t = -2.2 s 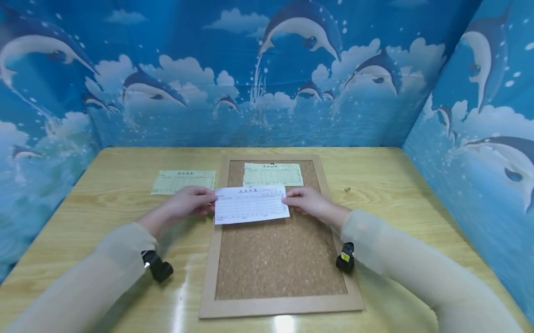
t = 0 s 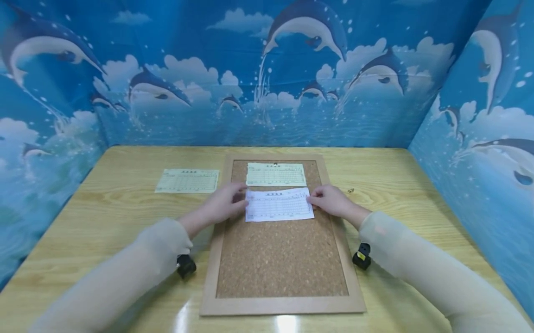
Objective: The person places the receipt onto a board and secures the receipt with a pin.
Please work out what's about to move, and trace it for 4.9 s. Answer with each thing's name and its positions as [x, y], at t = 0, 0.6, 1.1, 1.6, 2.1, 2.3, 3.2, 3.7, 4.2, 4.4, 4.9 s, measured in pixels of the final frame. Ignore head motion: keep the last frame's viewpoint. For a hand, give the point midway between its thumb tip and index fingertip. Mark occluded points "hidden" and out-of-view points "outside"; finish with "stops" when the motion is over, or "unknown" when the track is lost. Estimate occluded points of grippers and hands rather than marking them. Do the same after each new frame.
left hand: [249, 196] [264, 225] unknown
right hand: [309, 203] [309, 201] [300, 210] [303, 213] [314, 207] [321, 200] [358, 189] [354, 190] stops

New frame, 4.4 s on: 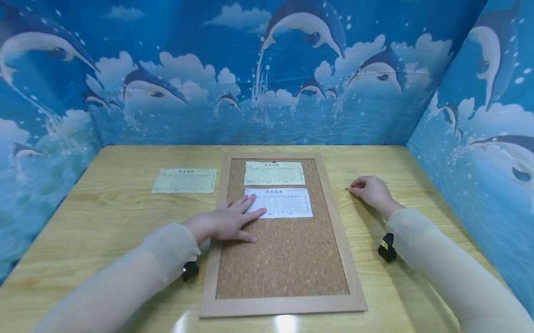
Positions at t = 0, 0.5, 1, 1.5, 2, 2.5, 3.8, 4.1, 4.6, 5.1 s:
small metal thumbtack: [350, 188] [351, 187] [354, 187] [345, 181] [326, 182] [309, 181] [297, 180] [294, 181] [288, 181] [282, 184]
right hand: [350, 188] [352, 188] [354, 186] [345, 180] [325, 182] [309, 183] [296, 180] [291, 180] [286, 180] [282, 183]

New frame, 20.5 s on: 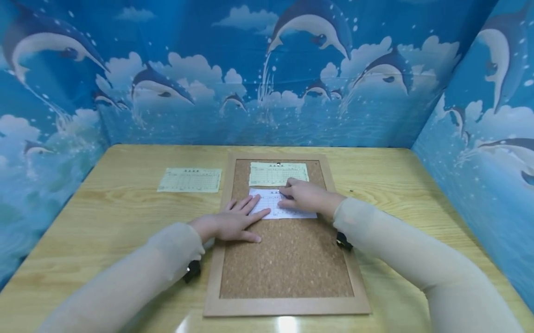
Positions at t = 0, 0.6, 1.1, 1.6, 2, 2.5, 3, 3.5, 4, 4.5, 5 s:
right hand: [276, 198] [276, 197] [282, 199] [286, 201] [287, 200] [279, 201] [278, 203] [273, 208] [259, 206] [239, 210] [232, 211]

